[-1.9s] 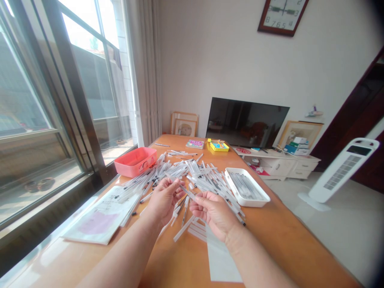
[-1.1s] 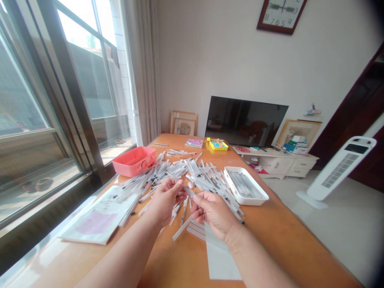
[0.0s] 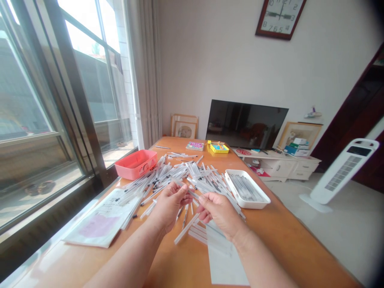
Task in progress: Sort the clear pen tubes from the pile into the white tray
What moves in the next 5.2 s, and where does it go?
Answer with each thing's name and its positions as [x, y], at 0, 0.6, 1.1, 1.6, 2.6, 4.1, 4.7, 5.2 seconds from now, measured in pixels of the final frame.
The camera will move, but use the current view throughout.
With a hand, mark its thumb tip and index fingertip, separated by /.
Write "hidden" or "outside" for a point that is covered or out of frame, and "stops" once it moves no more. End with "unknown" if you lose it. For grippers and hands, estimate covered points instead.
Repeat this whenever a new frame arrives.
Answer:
clear pen: [197, 196] [202, 198] [240, 184] hidden hidden hidden hidden hidden
clear pen barrel: hidden hidden hidden hidden hidden hidden [167, 209] [175, 194]
black ink refill: hidden hidden hidden hidden hidden [209, 206] [211, 209] [213, 191]
left hand: [191, 186]/[187, 190] [193, 188]/[192, 192] [190, 186]/[188, 188] [184, 183]/[182, 185] [175, 180]/[173, 183] [168, 197]/[170, 196] [161, 210]/[169, 210] [177, 195]/[178, 198]
right hand: [201, 195]/[199, 205] [204, 200]/[203, 202] [244, 186]/[244, 189] [245, 189]/[244, 189] [225, 209]/[224, 208] unknown

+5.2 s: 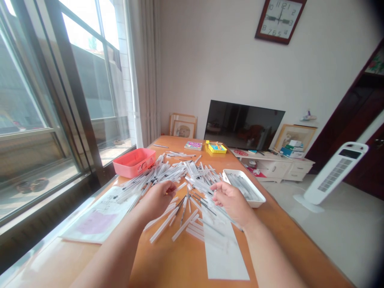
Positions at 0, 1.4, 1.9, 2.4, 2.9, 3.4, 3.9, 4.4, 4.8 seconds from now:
clear pen barrel: [174, 192] [190, 207] [189, 207] [187, 204] [186, 202] [180, 198] [169, 188] [164, 186] [162, 184]
left hand: [176, 193]/[176, 196] [195, 207]/[194, 218] [193, 206]/[193, 216] [191, 202]/[192, 209] [190, 200]/[192, 205] [186, 194]/[186, 199] [174, 185]/[176, 187] [169, 181]/[169, 186] [165, 178]/[167, 185]
right hand: [217, 195]/[212, 191] [228, 179]/[224, 176] [217, 183]/[215, 180] [206, 196]/[199, 184] [214, 208]/[209, 206] [217, 202]/[212, 201] [211, 194]/[206, 191] [204, 196]/[200, 196] [210, 193]/[209, 192]

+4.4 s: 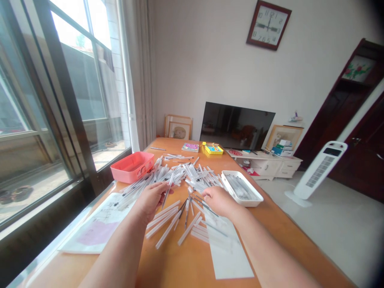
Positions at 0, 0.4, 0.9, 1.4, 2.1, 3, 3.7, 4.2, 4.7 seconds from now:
bunch of clear pens: [204, 178] [204, 178] [202, 183] [199, 185] [192, 204] [190, 209] stops
right hand: [206, 198]/[202, 199] [211, 195]/[210, 194] [199, 198]/[200, 197] [206, 181]/[206, 182] [186, 196]/[184, 197] [209, 183]/[203, 182] [209, 178]/[206, 178] unknown

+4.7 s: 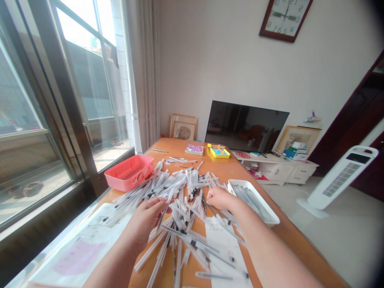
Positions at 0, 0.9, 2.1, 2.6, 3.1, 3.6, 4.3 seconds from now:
clear pen barrel: [166, 206] [166, 207] [168, 207] [169, 208] [169, 210] [169, 209] [173, 211]
left hand: [169, 201]/[171, 208] [170, 202]/[171, 208] [172, 203]/[173, 210] [172, 204]/[174, 211] [173, 203]/[175, 209] [173, 205]/[175, 210] [177, 209]/[178, 211]
right hand: [211, 201]/[213, 204] [208, 210]/[204, 208] [203, 219]/[200, 216] unknown

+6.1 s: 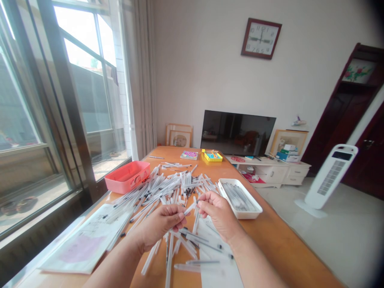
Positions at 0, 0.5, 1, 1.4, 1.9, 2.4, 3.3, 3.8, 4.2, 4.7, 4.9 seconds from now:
clear pen barrel: [185, 212] [186, 213] [185, 214] [185, 214] [183, 214] [183, 212] [185, 212] [186, 210] [185, 208] [185, 209] [183, 205]
small pen tip: [197, 202] [197, 204] [196, 205] [196, 205] [194, 207] [192, 208] [192, 209] [194, 208] [193, 206] [193, 207] [196, 203]
left hand: [185, 214]/[189, 219] [186, 215]/[188, 221] [187, 216]/[187, 224] [187, 216]/[187, 225] [185, 217]/[186, 221] [183, 216]/[186, 218] [184, 217]/[186, 216] [183, 215]/[187, 213] [182, 214]/[186, 212] [183, 214]/[188, 211] [182, 207]/[183, 203]
right hand: [200, 202]/[201, 202] [200, 204]/[200, 203] [199, 205]/[199, 204] [199, 206]/[198, 204] [196, 206]/[195, 207] [194, 205]/[195, 208] [194, 202]/[195, 212] [195, 201]/[196, 212] [196, 200]/[194, 209] [195, 202]/[194, 211] [198, 198]/[198, 208]

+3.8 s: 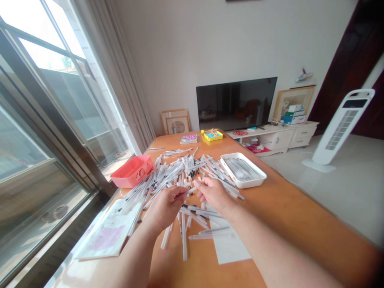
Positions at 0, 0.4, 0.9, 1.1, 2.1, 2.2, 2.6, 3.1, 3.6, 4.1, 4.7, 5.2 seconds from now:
clear pen barrel: [189, 191] [188, 190] [188, 190] [185, 187] [182, 183] [181, 183] [182, 184] [176, 188] [167, 185] [169, 185] [172, 181] [186, 187]
left hand: [187, 196]/[191, 193] [186, 195]/[190, 192] [186, 194]/[191, 191] [184, 189]/[185, 185] [176, 183]/[179, 181] [175, 183]/[178, 181] [176, 182]/[181, 180] [176, 181]/[177, 178] [170, 184]/[170, 180] [167, 184]/[169, 183] [169, 182]/[171, 184] [180, 187]/[180, 190]
right hand: [196, 181]/[199, 191] [196, 181]/[196, 188] [195, 182]/[197, 190] [198, 178]/[200, 186] [198, 176]/[196, 191] [197, 178]/[196, 189] [196, 179]/[197, 191] [196, 180]/[195, 190] [202, 186]/[200, 186] [188, 196]/[187, 194] [199, 185]/[201, 185] [207, 176]/[210, 177]

